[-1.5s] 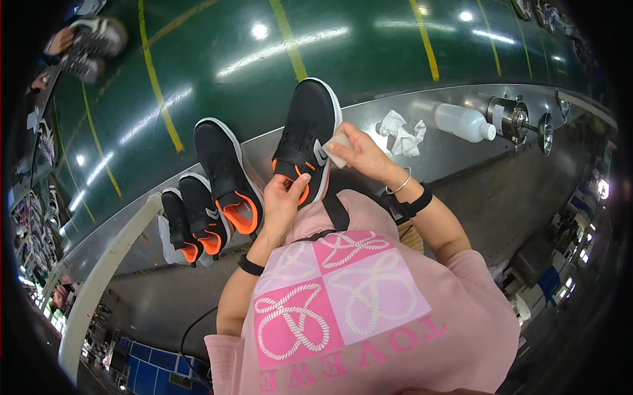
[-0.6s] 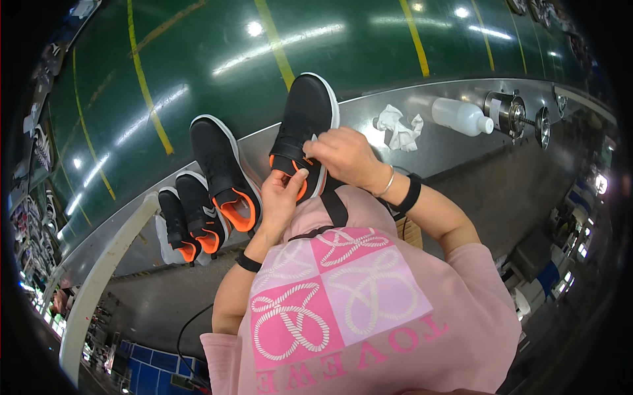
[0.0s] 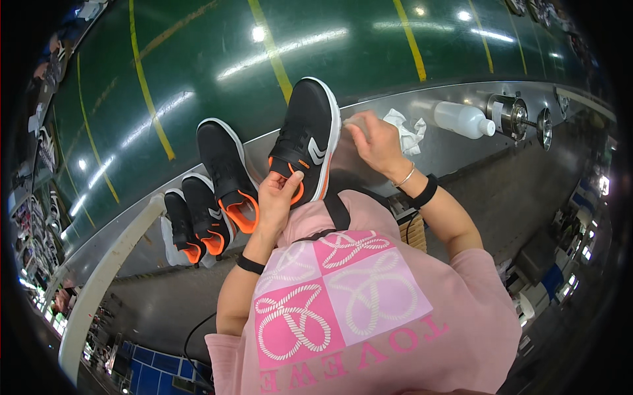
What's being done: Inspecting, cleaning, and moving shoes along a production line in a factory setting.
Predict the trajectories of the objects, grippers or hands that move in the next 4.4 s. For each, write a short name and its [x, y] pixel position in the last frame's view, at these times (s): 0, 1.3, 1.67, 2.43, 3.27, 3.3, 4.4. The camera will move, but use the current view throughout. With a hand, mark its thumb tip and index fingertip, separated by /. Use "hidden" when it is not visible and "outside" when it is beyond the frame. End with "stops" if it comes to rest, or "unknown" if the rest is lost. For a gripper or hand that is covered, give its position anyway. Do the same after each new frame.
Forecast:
black sneaker with orange lining: [306, 138] [279, 155] [279, 155] [186, 94] [127, 84] stops
black sneaker with orange lining: [228, 175] [228, 175] [230, 169] [133, 110] [119, 137] stops
black sneaker with orange lining: [183, 227] [183, 227] [183, 227] [183, 227] [183, 227] [183, 227] [208, 244]
left hand: [300, 174]/[299, 164] [258, 211]/[257, 201] [256, 209]/[229, 192] [165, 142]/[143, 130] [188, 237]/[175, 225] [188, 236]/[176, 223] [205, 272]/[180, 253]
right hand: [350, 128]/[354, 120] [349, 156]/[343, 142] [348, 157]/[343, 150] [351, 143]/[348, 140] [284, 195]/[280, 194] [283, 196]/[280, 195] [205, 257]/[184, 239]

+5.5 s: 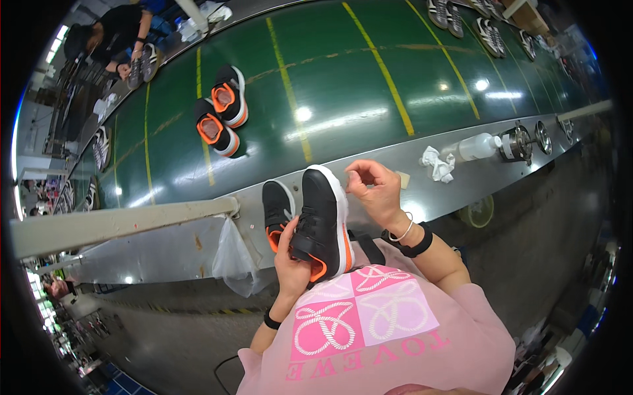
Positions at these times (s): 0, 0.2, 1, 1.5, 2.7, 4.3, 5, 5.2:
black sneaker with orange lining: [321, 223] [336, 208] [335, 197] [340, 199] [349, 195] hidden [355, 194] [355, 193]
crumpled white cloth: [437, 164] [437, 164] [437, 164] [437, 164] [437, 164] [406, 177] [364, 161] [364, 169]
left hand: [310, 249]/[296, 218] [324, 231]/[314, 199] [322, 189]/[319, 168] [350, 191]/[332, 153] [356, 178]/[325, 156] unknown
right hand: [350, 179]/[350, 173] [402, 172]/[404, 166] [519, 162]/[521, 161] [500, 171]/[501, 169] [451, 173]/[450, 172] [409, 162]/[403, 161] [364, 164]/[360, 158] [365, 173]/[361, 165]

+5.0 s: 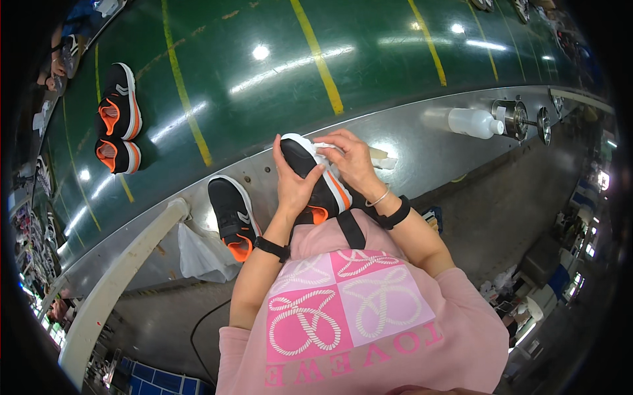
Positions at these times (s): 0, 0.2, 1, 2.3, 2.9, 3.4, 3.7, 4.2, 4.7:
crumpled white cloth: [324, 147] [324, 158] [333, 156] [308, 136] [328, 147] [313, 134] [339, 159] [334, 149] [308, 142]
right hand: [324, 151]/[319, 142] [326, 161]/[321, 151] [321, 151]/[320, 146] [320, 144]/[314, 138] [319, 145]/[317, 139] [313, 141]/[312, 135] [334, 158]/[332, 153] [330, 152]/[329, 142] [321, 148]/[315, 143]

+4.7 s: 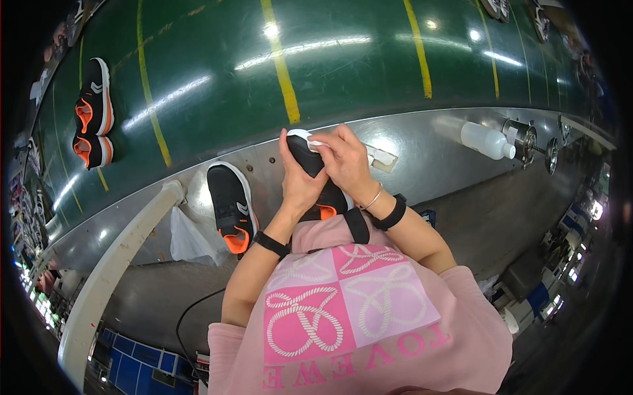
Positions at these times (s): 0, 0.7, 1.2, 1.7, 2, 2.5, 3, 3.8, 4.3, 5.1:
black sneaker with orange lining: [316, 175] [321, 172] [320, 173] [308, 180] [304, 193] [245, 209] [210, 250] [233, 201] [215, 193] [133, 103]
black sneaker with orange lining: [231, 207] [231, 207] [231, 207] [231, 207] [231, 207] [231, 207] [234, 205] [254, 189] [240, 173] [153, 79]
crumpled white cloth: [314, 143] [311, 140] [310, 134] [366, 179] [396, 173] [430, 183] [412, 195] stops
left hand: [329, 167]/[284, 132] [332, 166]/[287, 131] [332, 165]/[287, 130] [308, 173]/[271, 132] [295, 203]/[271, 131] [231, 228]/[202, 159] [211, 249]/[168, 215] [243, 213]/[225, 197] [271, 191]/[255, 181] [227, 138]/[215, 121]
right hand: [326, 151]/[321, 145] [327, 144]/[318, 138] [316, 135]/[312, 127] [357, 157]/[354, 150] [397, 153]/[399, 144] [401, 162]/[405, 149] [266, 242]/[246, 239] [290, 219]/[281, 209] [305, 154]/[302, 152] [334, 99]/[326, 96]

